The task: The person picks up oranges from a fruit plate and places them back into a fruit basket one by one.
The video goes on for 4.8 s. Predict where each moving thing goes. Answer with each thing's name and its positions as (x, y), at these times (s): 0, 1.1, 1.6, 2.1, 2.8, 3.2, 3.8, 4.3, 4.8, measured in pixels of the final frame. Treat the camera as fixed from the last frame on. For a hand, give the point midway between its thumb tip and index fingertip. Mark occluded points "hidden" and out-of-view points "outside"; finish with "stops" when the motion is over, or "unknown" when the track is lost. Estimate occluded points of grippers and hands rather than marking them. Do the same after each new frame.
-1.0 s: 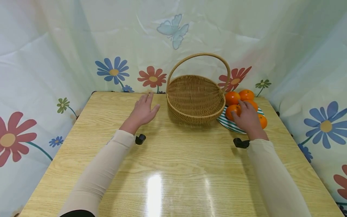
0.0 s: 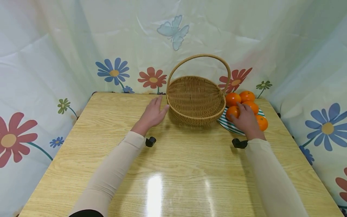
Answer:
orange: (233, 114) (233, 113) (233, 113) (234, 113) (236, 110) (235, 106) (236, 101) (236, 98) (232, 94)
right hand: (241, 108) (240, 109) (240, 111) (241, 111) (244, 108) (244, 105) (244, 100) (245, 97) (242, 93)

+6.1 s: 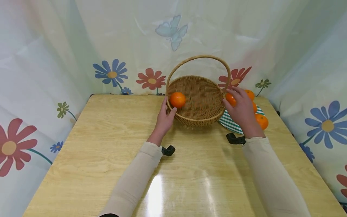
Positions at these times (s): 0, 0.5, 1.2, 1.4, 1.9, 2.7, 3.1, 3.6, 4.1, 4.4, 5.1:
orange: (261, 122) (261, 122) (261, 122) (261, 122) (261, 122) (261, 122) (257, 126) (256, 125) (255, 122) (255, 119) (255, 113)
right hand: (232, 95) (240, 99) (248, 102) (251, 102) (256, 105) (260, 111) (260, 116) (260, 118) (259, 117) (259, 114) (257, 109)

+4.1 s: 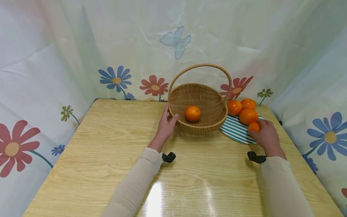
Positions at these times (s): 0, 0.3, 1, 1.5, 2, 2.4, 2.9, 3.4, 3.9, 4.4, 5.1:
orange: (255, 129) (256, 126) (256, 120) (253, 118) (247, 110) (241, 108) (232, 104) (224, 105) (218, 107) (192, 119) (192, 119)
right hand: (261, 125) (260, 122) (258, 117) (254, 114) (249, 109) (244, 105) (235, 102) (226, 103) (221, 105) (223, 106) (231, 107)

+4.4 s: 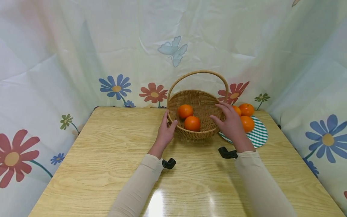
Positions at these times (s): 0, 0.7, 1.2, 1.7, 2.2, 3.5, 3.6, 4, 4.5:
right hand: (220, 111) (228, 111) (236, 111) (240, 113) (243, 114) (247, 120) stops

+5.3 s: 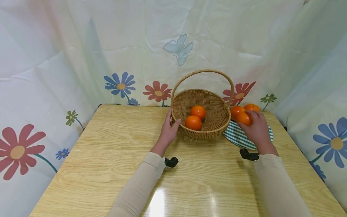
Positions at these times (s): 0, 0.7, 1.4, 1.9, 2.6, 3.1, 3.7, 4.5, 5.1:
orange: (245, 119) (243, 114) (237, 110) (232, 108) (225, 109) (205, 121) stops
right hand: (250, 117) (248, 112) (242, 108) (238, 107) (231, 108) (229, 108) (230, 110) (240, 108) (244, 109)

